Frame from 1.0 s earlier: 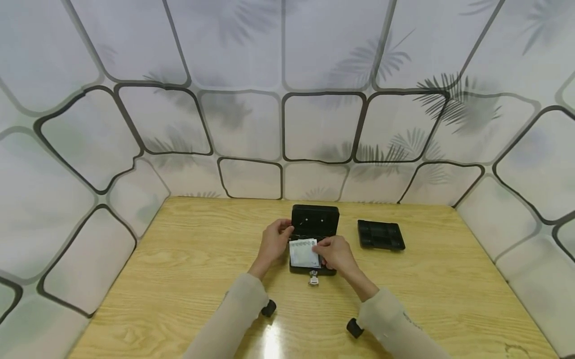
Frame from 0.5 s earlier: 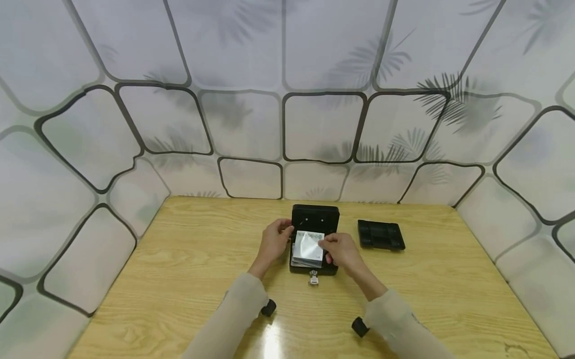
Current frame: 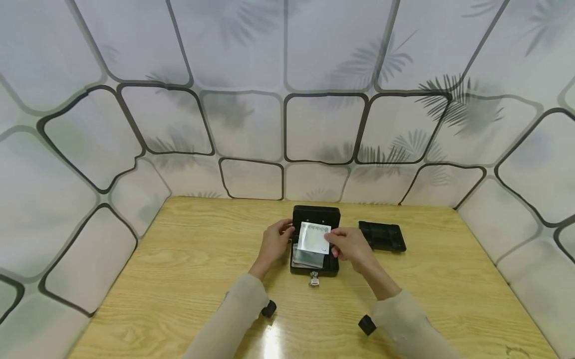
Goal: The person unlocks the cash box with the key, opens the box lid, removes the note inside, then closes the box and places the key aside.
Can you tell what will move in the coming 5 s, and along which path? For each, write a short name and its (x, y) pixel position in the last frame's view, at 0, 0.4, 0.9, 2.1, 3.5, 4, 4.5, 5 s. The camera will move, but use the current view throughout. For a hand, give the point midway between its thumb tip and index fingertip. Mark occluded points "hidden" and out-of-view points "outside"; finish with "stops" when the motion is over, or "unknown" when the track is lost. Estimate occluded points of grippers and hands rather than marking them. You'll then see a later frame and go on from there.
pale green folded banknote: (314, 237) (330, 234) (361, 236) (359, 272) (354, 276) stops
right hand: (325, 239) (341, 232) (373, 234) (370, 269) (366, 273) (363, 259) (344, 249) (324, 253)

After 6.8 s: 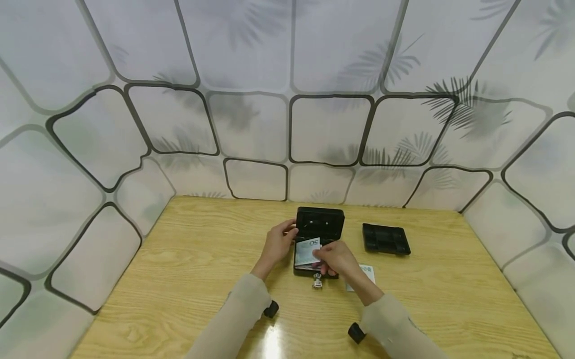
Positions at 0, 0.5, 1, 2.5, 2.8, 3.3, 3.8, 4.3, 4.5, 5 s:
green folded 50 banknote: (308, 251) (309, 249) (310, 246) (356, 242) (375, 247) (403, 255) (404, 267) (396, 276) (394, 278) (392, 281)
right hand: (314, 257) (317, 255) (318, 252) (365, 249) (384, 255) (412, 264) (413, 274) (405, 283) stops

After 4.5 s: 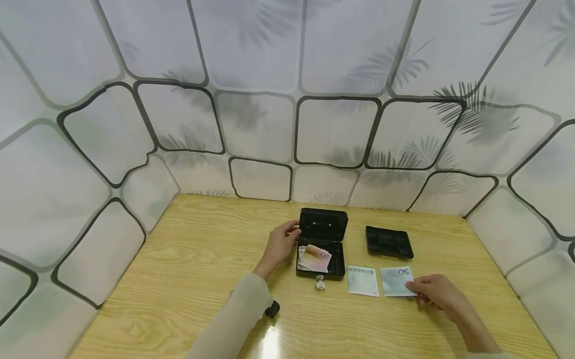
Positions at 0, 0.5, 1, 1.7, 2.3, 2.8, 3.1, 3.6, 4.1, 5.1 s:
right hand: (406, 289) (404, 288) (408, 288) (409, 294) (409, 294) (404, 282) (379, 268) (340, 256) (327, 256) (321, 253)

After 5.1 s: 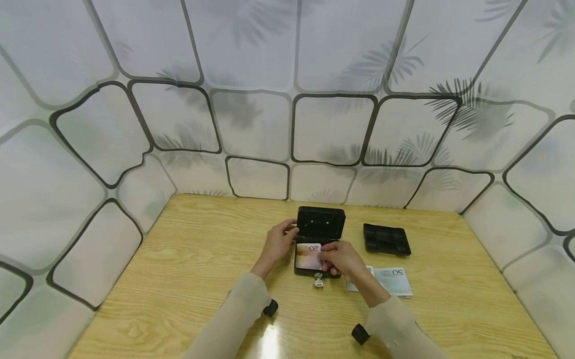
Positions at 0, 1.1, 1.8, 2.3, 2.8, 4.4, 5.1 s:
pink-orange folded 20 banknote: (309, 256) (315, 244) (357, 243) (395, 251) (434, 262) (425, 282) (426, 283)
right hand: (319, 251) (324, 245) (368, 247) (407, 256) (442, 266) (437, 284) (440, 276)

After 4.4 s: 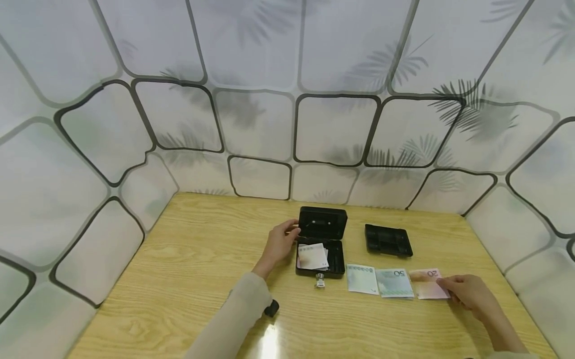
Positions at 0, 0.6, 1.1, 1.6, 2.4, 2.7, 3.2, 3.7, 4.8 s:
beige folded banknote: (312, 256) (312, 256) (312, 256) (312, 256) (312, 256) (312, 256) (310, 256) (310, 255) (350, 243)
right hand: (439, 285) (442, 278) (406, 256) (357, 251) (326, 253) (323, 257) (318, 258) (318, 259) (359, 247)

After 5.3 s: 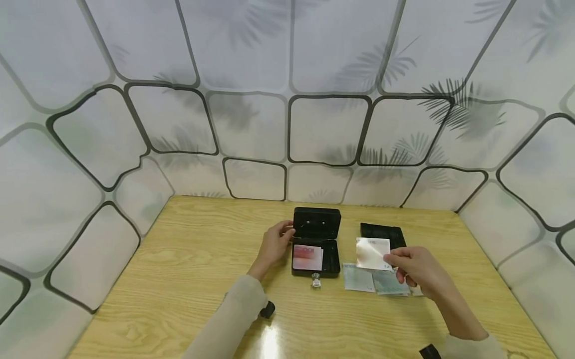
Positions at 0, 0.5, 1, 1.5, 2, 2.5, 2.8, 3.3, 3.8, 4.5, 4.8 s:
beige folded banknote: (373, 253) (393, 272) (380, 297) (364, 312) stops
right hand: (383, 260) (402, 276) (390, 303) (378, 318) (377, 318) (382, 313) (381, 291) (349, 254) (326, 251) (319, 256) (317, 253)

